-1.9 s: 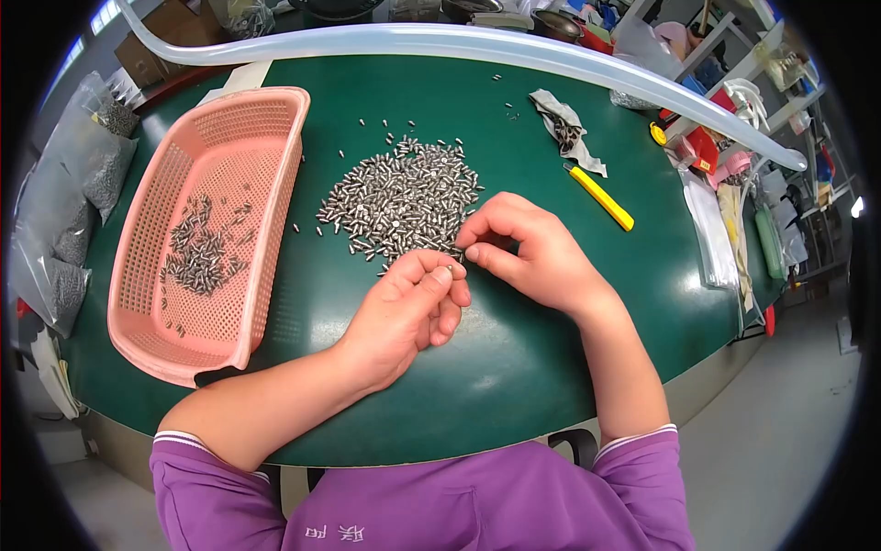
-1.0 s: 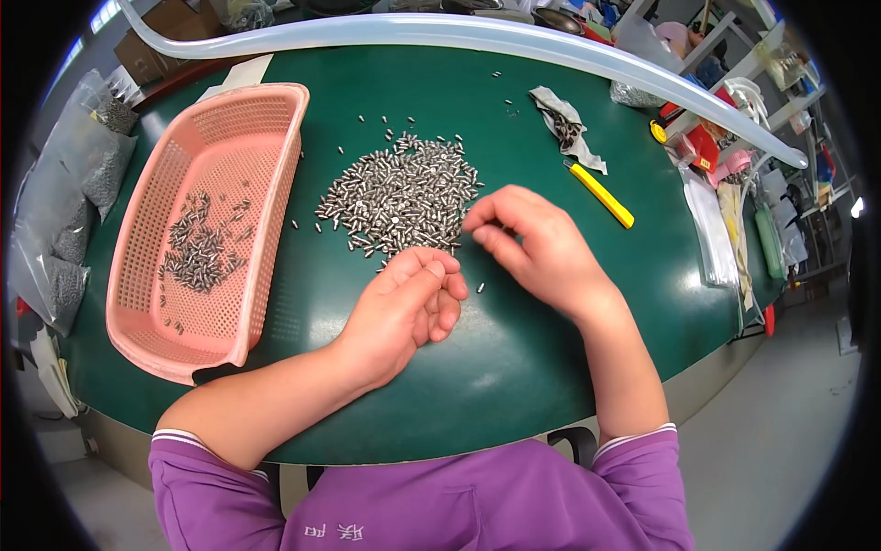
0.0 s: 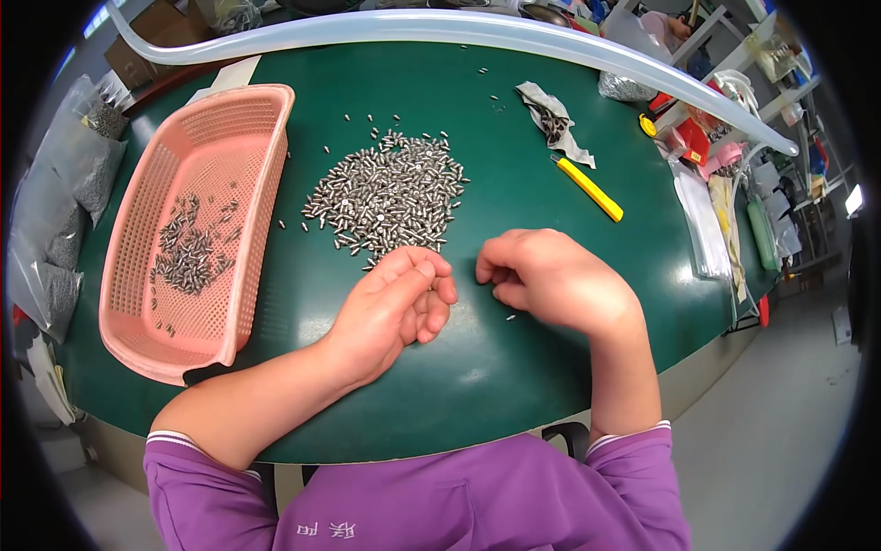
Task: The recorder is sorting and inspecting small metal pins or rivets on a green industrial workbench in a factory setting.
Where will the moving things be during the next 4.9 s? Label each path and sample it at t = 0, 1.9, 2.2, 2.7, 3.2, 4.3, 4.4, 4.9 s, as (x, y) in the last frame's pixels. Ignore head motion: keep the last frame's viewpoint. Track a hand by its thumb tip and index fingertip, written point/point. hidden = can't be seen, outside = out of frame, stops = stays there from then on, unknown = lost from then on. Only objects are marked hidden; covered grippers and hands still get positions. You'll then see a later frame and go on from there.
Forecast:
small silver metal pin: hidden hidden hidden (436, 243) (428, 266) hidden hidden hidden
small silver metal pin: hidden hidden hidden hidden hidden (449, 237) (451, 239) (432, 260)
right hand: (507, 292)/(497, 275) (455, 250)/(455, 241) (461, 233)/(462, 226) (453, 241)/(448, 228) (455, 241)/(452, 229) (466, 235)/(464, 224) (468, 237)/(467, 225) (453, 239)/(446, 230)

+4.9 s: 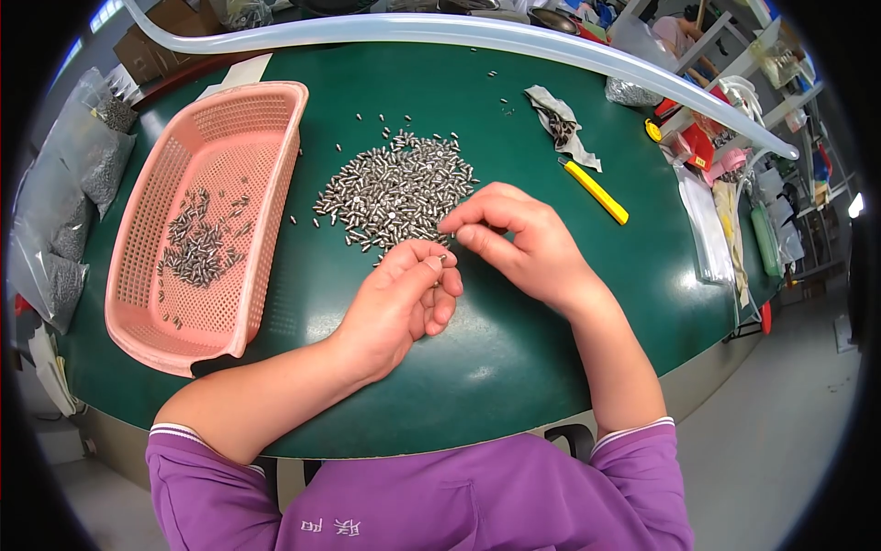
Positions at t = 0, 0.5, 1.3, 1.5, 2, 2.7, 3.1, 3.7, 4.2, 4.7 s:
handful of small metal pins: (429, 283) (429, 284) (422, 272) (424, 276) (429, 286) (429, 285) (428, 282) (420, 265) (426, 280) (426, 281)
small silver metal pin: hidden (460, 230) (452, 265) (446, 264) (436, 258) hidden hidden hidden hidden hidden
small silver metal pin: hidden hidden hidden hidden hidden hidden (450, 247) (448, 257) (430, 257) hidden
right hand: (464, 238)/(457, 228) (478, 231)/(475, 219) (459, 264)/(448, 259) (465, 235)/(455, 227) (468, 234)/(469, 224) (465, 232)/(460, 222) (466, 248)/(464, 237) (454, 251)/(448, 245) (466, 248)/(463, 237) (468, 251)/(464, 237)

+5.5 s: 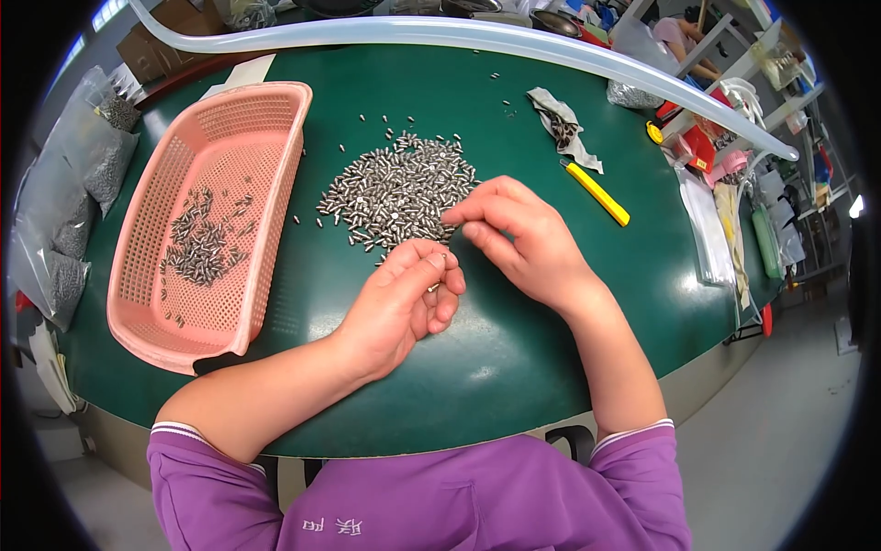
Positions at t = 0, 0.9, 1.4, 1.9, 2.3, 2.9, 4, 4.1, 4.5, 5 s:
small silver metal pin: hidden hidden hidden (477, 238) (466, 264) (444, 274) hidden hidden hidden hidden
left hand: (437, 251)/(449, 258) (432, 262)/(452, 262) (436, 258)/(454, 267) (450, 273)/(461, 265) (456, 265)/(463, 264) (442, 258)/(460, 260) (449, 258)/(456, 267) (447, 259)/(454, 267) (445, 262)/(455, 266) (452, 265)/(462, 266)
right hand: (470, 242)/(455, 226) (477, 230)/(445, 206) (496, 229)/(477, 215) (489, 242)/(488, 235) (470, 266)/(465, 257) (482, 255)/(486, 246) (478, 267)/(483, 250) (478, 273)/(483, 255) (486, 263)/(488, 253) (472, 260)/(467, 249)

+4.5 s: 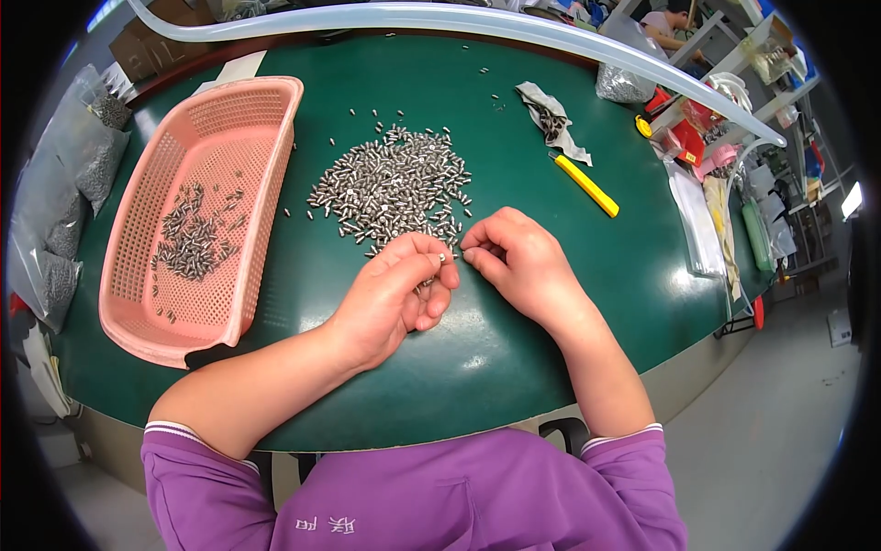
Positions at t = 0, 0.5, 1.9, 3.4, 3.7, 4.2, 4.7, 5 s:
handful of small metal pins: (425, 284) (416, 262) (428, 284) (428, 288) (427, 285) (422, 263) (425, 277) (427, 285)
small silver metal pin: hidden hidden hidden hidden hidden (460, 251) (451, 257) (443, 252)
right hand: (475, 254)/(477, 244) (462, 250)/(456, 239) (465, 260)/(461, 247) (464, 247)/(460, 228) (464, 258)/(462, 247) (465, 247)/(462, 238) (464, 244)/(457, 231) (462, 254)/(454, 239)

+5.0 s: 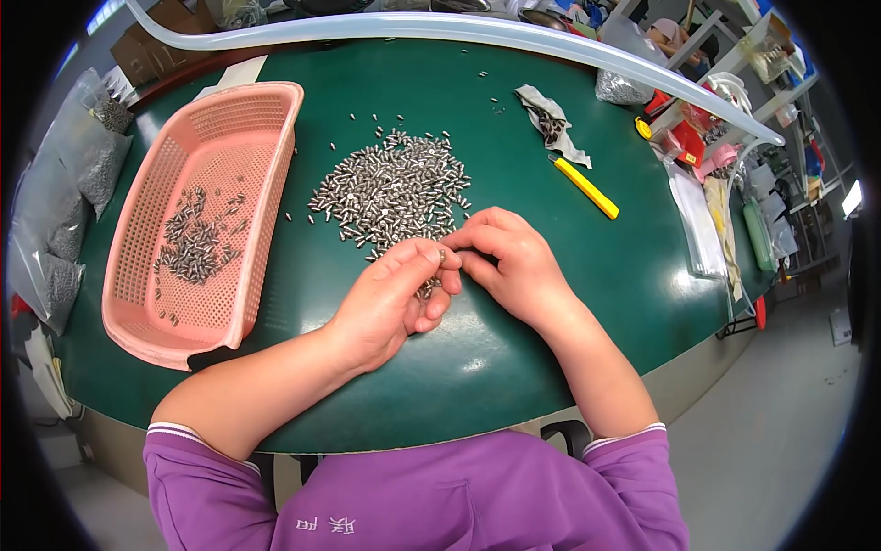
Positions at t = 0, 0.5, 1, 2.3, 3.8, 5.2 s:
handful of small metal pins: (427, 288) (423, 281) hidden (422, 283) (428, 292) (418, 265)
right hand: (462, 257)/(454, 242) (463, 262)/(460, 252) (465, 248)/(467, 225) (463, 254)/(460, 239) (459, 252)/(457, 242) (458, 261)/(457, 250)

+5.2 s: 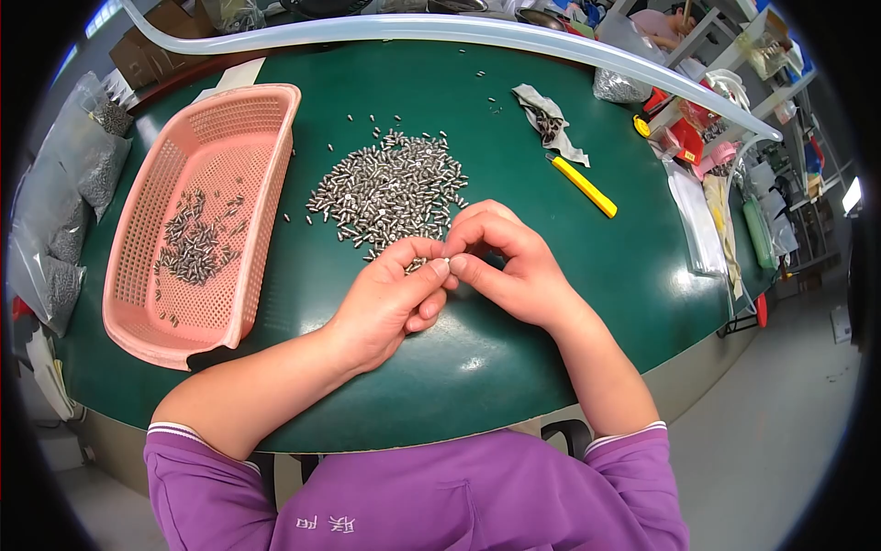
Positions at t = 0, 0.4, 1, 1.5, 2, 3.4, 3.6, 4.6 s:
handful of small metal pins: (416, 264) (422, 287) (415, 263) (424, 288) stops
right hand: (455, 260)/(454, 249) (470, 240)/(465, 222) (458, 251)/(458, 244) (465, 246)/(458, 230) (458, 253)/(457, 241) (460, 259)/(459, 246) (462, 258)/(465, 248) (453, 259)/(453, 247)

